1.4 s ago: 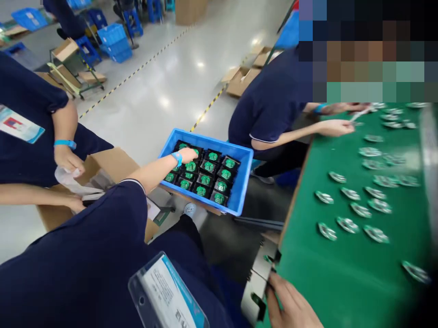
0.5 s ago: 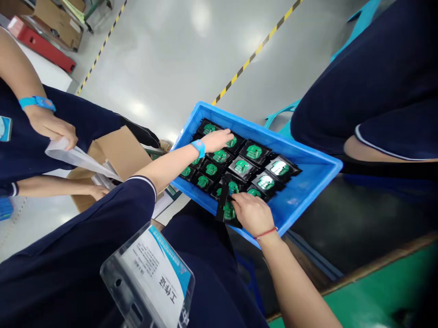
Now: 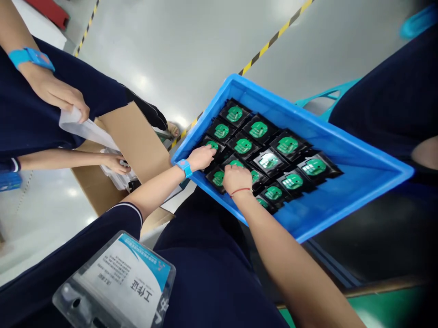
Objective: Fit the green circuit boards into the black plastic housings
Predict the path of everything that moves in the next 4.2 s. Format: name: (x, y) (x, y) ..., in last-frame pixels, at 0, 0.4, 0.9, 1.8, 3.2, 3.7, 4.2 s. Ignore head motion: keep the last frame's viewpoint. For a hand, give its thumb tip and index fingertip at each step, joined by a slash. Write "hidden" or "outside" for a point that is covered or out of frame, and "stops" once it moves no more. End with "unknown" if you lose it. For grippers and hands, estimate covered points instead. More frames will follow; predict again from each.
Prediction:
left hand: (213, 159)/(213, 158) (212, 164)/(211, 162) (252, 158)/(248, 156) (277, 182)/(278, 184) outside outside (178, 247)/(184, 245)
right hand: (229, 173)/(227, 172) (222, 169)/(222, 169) (260, 155)/(259, 159) (274, 241)/(266, 230) outside outside outside

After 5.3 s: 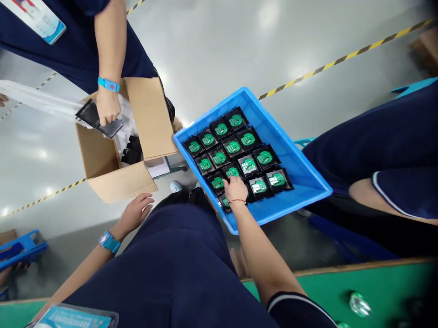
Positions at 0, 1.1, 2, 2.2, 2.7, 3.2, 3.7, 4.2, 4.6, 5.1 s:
black housing with green board: (229, 200) (241, 195) stops
left hand: (151, 206)/(154, 204) (145, 213)/(149, 210) (145, 214)/(150, 211) (145, 213)/(149, 210) (147, 214)/(151, 212) (146, 218)/(150, 215) (147, 222)/(151, 219) (149, 216)/(153, 213) (153, 204)/(156, 202) (154, 210)/(158, 208)
right hand: (228, 180)/(231, 179) (247, 156)/(248, 152) (230, 158)/(233, 159) (226, 155)/(231, 157) (249, 151)/(248, 151) (218, 139)/(218, 136) (231, 138)/(233, 131) (264, 148)/(260, 143) (272, 199)/(265, 195) (251, 190)/(252, 189)

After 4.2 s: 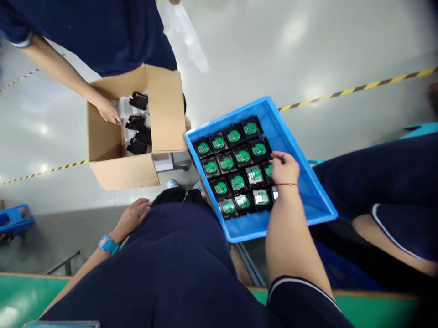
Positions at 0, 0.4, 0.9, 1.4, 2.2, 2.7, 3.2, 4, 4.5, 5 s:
pair of black plastic housings: hidden hidden hidden hidden hidden (133, 148) (133, 148) (135, 145) (133, 163) (143, 216)
pair of black plastic housings: hidden hidden hidden hidden hidden (139, 136) (139, 136) (139, 125) (139, 127) (142, 129)
left hand: (147, 209)/(151, 207) (154, 198)/(157, 196) (153, 203)/(157, 202) (156, 201)/(159, 200) (154, 199)/(158, 198) (143, 186)/(145, 180) (130, 172)/(127, 158) (133, 128)/(137, 131) (135, 128)/(138, 126) (137, 128)/(141, 129)
right hand: (275, 161)/(272, 155) (273, 212)/(266, 207) (252, 200)/(253, 199) (242, 192)/(244, 188) (257, 202)/(261, 202) unknown

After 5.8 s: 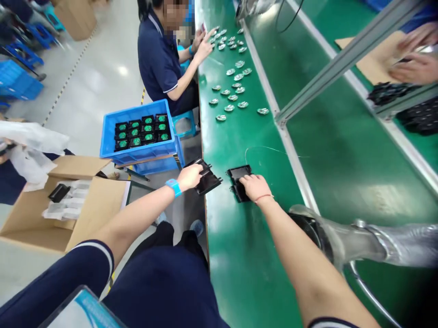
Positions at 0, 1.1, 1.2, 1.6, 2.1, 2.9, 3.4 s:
pair of black plastic housings: (242, 182) (266, 176) (267, 176) hidden hidden (263, 175) (263, 175)
pair of black plastic housings: (207, 178) (262, 146) stops
pair of black plastic housings: hidden hidden hidden (71, 196) (87, 198) (62, 201) (218, 146)
left hand: (201, 177)/(202, 176) (263, 149)/(268, 142) (244, 153)/(247, 146) (89, 195)/(94, 192) (89, 196)/(89, 195) (60, 201)/(59, 207) (215, 147)/(217, 149)
right hand: (246, 182)/(241, 183) (246, 177)/(254, 168) (242, 176)/(251, 168) (162, 192)/(161, 188) (100, 183)/(96, 183) (149, 181)/(143, 181) (220, 191)/(217, 188)

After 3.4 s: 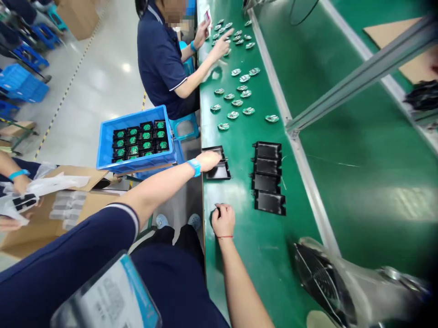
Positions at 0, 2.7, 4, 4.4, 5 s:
pair of black plastic housings: (216, 163) hidden (240, 153) stops
pair of black plastic housings: hidden (87, 196) (57, 220) (48, 211) (205, 193)
left hand: (214, 162)/(216, 163) (82, 193)/(83, 195) (61, 215)/(66, 214) (46, 207)/(51, 205) (205, 191)/(207, 194)
right hand: (218, 210)/(215, 206) (139, 211)/(144, 210) (172, 218)/(171, 217) (168, 213)/(169, 211) (194, 226)/(191, 223)

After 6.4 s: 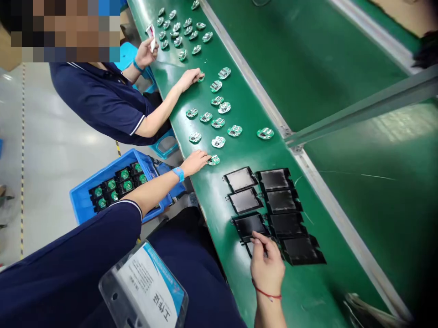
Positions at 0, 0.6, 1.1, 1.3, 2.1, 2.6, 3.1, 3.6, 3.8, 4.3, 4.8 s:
round green circuit board: (214, 160) (270, 191) (274, 179) (277, 178) stops
round green circuit board: (265, 134) (265, 134) (265, 134) (265, 134) (265, 134) (265, 134) (265, 131) (280, 203) (281, 213) (282, 200) (282, 202)
left hand: (208, 163)/(211, 158) (268, 186)/(264, 192) (268, 188)/(272, 181) (271, 195)/(278, 183) (276, 195)/(279, 182) (276, 181)/(281, 172) (265, 136)/(261, 135) (286, 200)/(280, 203) (283, 204)/(275, 203) (278, 216)/(286, 203) (281, 217)/(287, 203)
right hand: (257, 240)/(253, 233) (283, 194)/(280, 190) (282, 181)/(281, 181) (284, 181)/(282, 181) (279, 194)/(275, 185) (282, 193)/(279, 184) (293, 200)/(288, 189) (299, 209)/(299, 205) (301, 217)/(298, 216) (296, 203)/(292, 203) (298, 210)/(294, 203)

